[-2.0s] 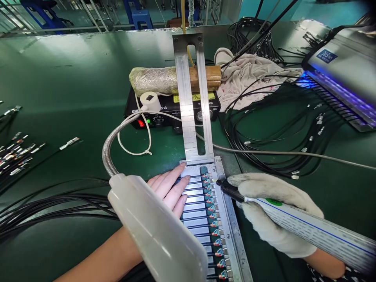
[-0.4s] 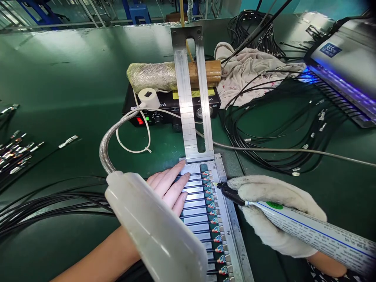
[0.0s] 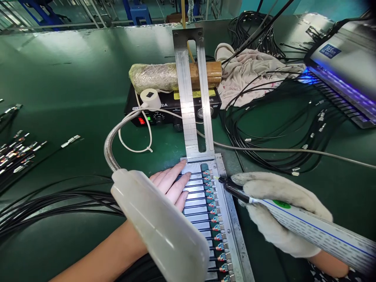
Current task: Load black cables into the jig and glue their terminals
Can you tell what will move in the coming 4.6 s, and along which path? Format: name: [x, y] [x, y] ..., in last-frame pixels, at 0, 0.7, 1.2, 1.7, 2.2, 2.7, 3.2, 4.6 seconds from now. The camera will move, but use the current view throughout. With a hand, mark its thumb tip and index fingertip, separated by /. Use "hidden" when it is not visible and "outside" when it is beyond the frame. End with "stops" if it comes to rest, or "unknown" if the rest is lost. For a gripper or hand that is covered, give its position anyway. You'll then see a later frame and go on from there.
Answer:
white glue tube with black nozzle: [305, 223] [303, 231] [305, 238] [304, 233] [313, 256] [307, 248] [310, 254] [312, 267]
right hand: [248, 200]/[250, 190] [241, 209]/[245, 196] [244, 213]/[247, 202] [243, 209]/[245, 198] [253, 225]/[255, 212] [247, 221]/[247, 208] [249, 225]/[250, 211] [251, 235]/[251, 219]

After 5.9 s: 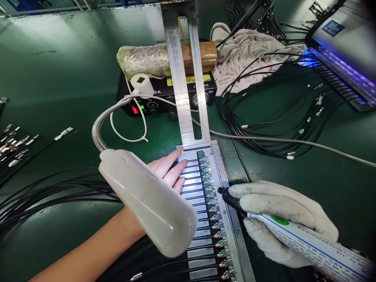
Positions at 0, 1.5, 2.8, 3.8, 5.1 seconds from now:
white glue tube with black nozzle: [301, 239] [305, 249] [309, 251] [314, 266] [317, 271]
right hand: [247, 214]/[245, 200] [249, 223]/[247, 208] [252, 223]/[249, 208] [253, 233]/[250, 218] [253, 234]/[253, 222]

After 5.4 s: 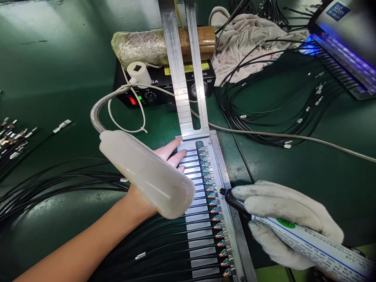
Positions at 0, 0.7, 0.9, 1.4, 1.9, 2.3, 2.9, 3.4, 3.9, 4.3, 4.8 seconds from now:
white glue tube with black nozzle: [305, 240] [315, 258] [307, 251] [307, 251] [307, 253] [307, 252] [303, 245] [315, 271] [310, 263] [313, 270] [317, 271]
right hand: [249, 217]/[248, 203] [257, 232]/[258, 217] [249, 226]/[249, 211] [251, 226]/[249, 211] [253, 230]/[251, 215] [252, 229]/[251, 215] [251, 222]/[249, 206] [262, 237]/[260, 226] [253, 234]/[253, 220] [257, 239]/[256, 229] unknown

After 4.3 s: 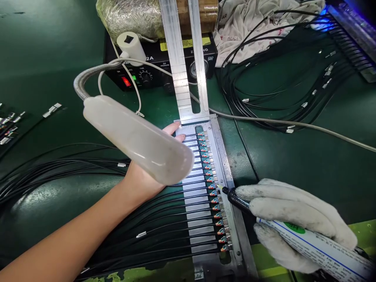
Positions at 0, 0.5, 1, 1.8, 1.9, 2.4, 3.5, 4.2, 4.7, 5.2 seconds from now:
white glue tube with black nozzle: [308, 242] [313, 243] [317, 243] [314, 250] [315, 251] [316, 253] [327, 262] [323, 271] [323, 270] [325, 275]

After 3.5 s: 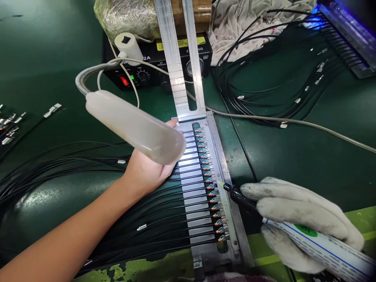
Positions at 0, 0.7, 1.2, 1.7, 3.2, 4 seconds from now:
white glue tube with black nozzle: [313, 241] [309, 250] [309, 249] [311, 253] [325, 273] [317, 267]
left hand: [178, 150]/[183, 134] [178, 150]/[184, 134] [179, 150]/[184, 134] [179, 150]/[185, 134] [180, 149]/[183, 135] [199, 261]/[203, 222]
right hand: [258, 222]/[257, 208] [255, 225]/[253, 213] [254, 225]/[252, 212] [258, 230]/[255, 218] [266, 238]/[267, 232] [253, 233]/[255, 221]

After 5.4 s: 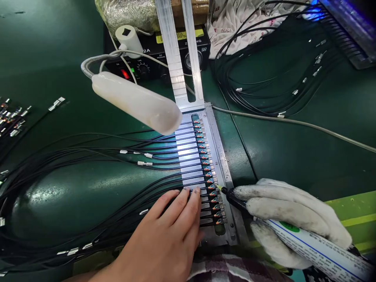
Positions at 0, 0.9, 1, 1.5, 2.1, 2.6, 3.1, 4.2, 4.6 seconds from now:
white glue tube with black nozzle: [306, 242] [302, 234] [302, 234] [315, 256] [308, 251] [312, 257] [312, 257] [318, 274] [315, 270]
left hand: [206, 229]/[204, 206] [203, 230]/[206, 207] [203, 232]/[205, 208] [203, 243]/[208, 214] [209, 244]/[206, 216] [207, 239]/[208, 214] [206, 237]/[207, 212] [210, 256]/[212, 226] [210, 253]/[211, 225]
right hand: [250, 217]/[249, 207] [250, 216]/[250, 203] [249, 215]/[249, 202] [264, 225]/[260, 219] [253, 225]/[253, 213] [254, 228]/[253, 217] [255, 230]/[254, 220] [260, 242]/[260, 232] [256, 237]/[255, 228]

